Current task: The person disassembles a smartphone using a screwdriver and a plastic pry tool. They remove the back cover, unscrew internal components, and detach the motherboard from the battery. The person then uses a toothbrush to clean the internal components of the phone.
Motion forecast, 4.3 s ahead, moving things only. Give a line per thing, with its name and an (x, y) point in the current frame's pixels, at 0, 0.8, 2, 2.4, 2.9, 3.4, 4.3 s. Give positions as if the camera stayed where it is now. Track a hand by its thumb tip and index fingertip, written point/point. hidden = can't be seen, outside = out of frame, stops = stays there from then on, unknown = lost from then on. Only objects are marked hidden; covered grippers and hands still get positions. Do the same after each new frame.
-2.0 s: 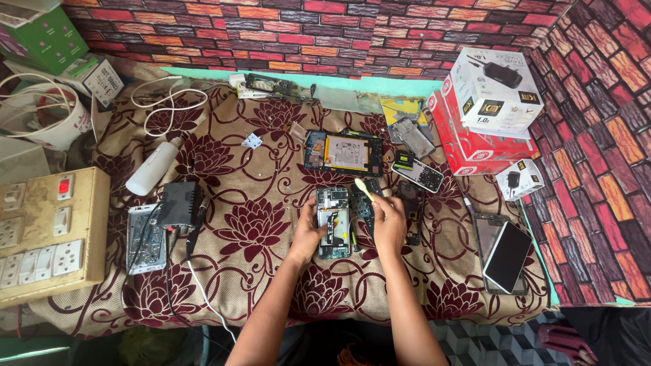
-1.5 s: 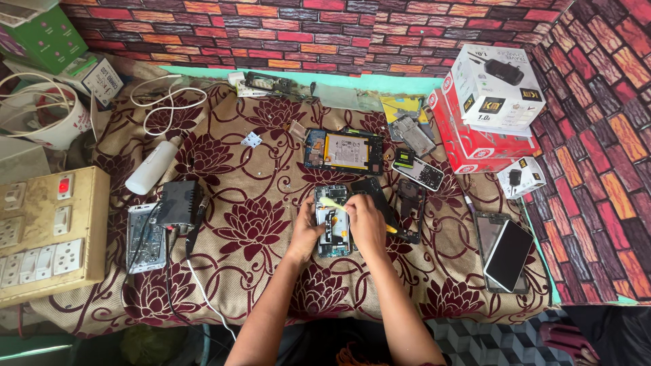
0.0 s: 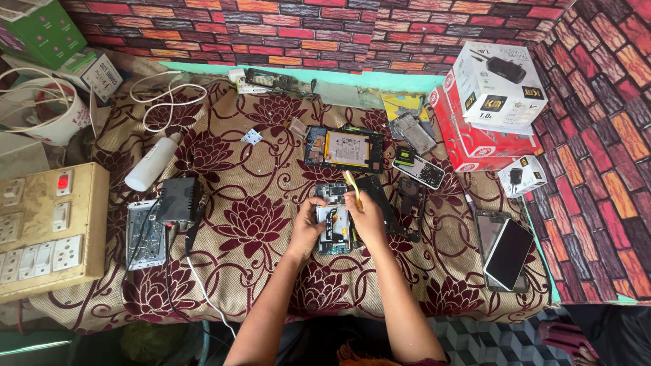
yellow toothbrush: (358, 197) (357, 210) (380, 208) (377, 216) (371, 225) (365, 222) (362, 214)
right hand: (347, 197)/(347, 196) (348, 203)/(348, 200) (373, 203)/(369, 203) (372, 209)/(371, 208) (365, 220)/(365, 207) (359, 218)/(356, 206) (357, 209)/(354, 199)

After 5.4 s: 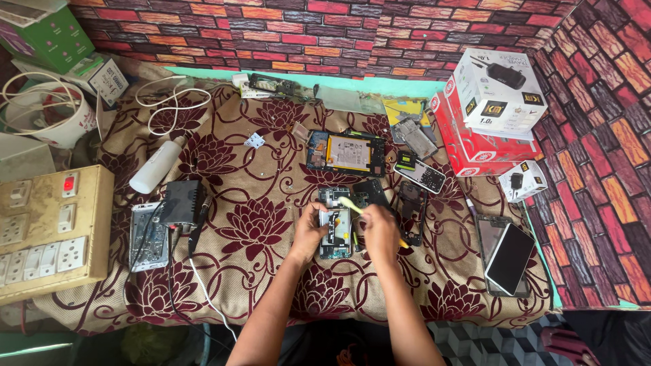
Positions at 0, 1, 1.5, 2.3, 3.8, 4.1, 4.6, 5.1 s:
yellow toothbrush: (372, 221) (363, 218) (360, 211) (384, 214) (451, 218) (446, 226) (442, 233) (442, 233)
left hand: (330, 230)/(329, 213) (328, 230)/(329, 204) (329, 232)/(321, 189) (328, 230)/(315, 186) (327, 226)/(324, 197) (324, 222)/(324, 200) (319, 213)/(323, 200) (320, 209)/(323, 204)
right hand: (369, 216)/(366, 217) (360, 215)/(360, 209) (356, 205)/(354, 201) (379, 208)/(379, 204) (451, 216)/(450, 210) (451, 221)/(450, 211) (335, 235)/(343, 223) (335, 237)/(345, 226)

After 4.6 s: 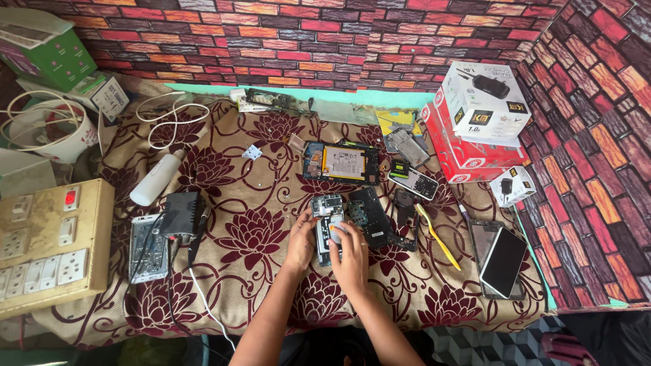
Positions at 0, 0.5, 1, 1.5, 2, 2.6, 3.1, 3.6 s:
opened smartphone chassis: (329, 228) (329, 230) (331, 229) (331, 229) (332, 230) (331, 240) (330, 245) (330, 248)
small green motherboard: (359, 213) (359, 213) (359, 213) (355, 210) (358, 207) (351, 207) (346, 211) (340, 216)
left hand: (315, 221)/(319, 207) (316, 216)/(319, 212) (313, 214)/(319, 208) (314, 216)/(313, 206) (318, 220)/(318, 204) (323, 225)/(322, 208) (323, 227)/(323, 210) (325, 229)/(329, 216)
right hand: (332, 241)/(339, 229) (331, 243)/(341, 232) (362, 226)/(363, 219) (349, 218)/(367, 202) (354, 214)/(371, 200) (346, 218)/(362, 200) (344, 224)/(356, 208) (343, 230)/(351, 215)

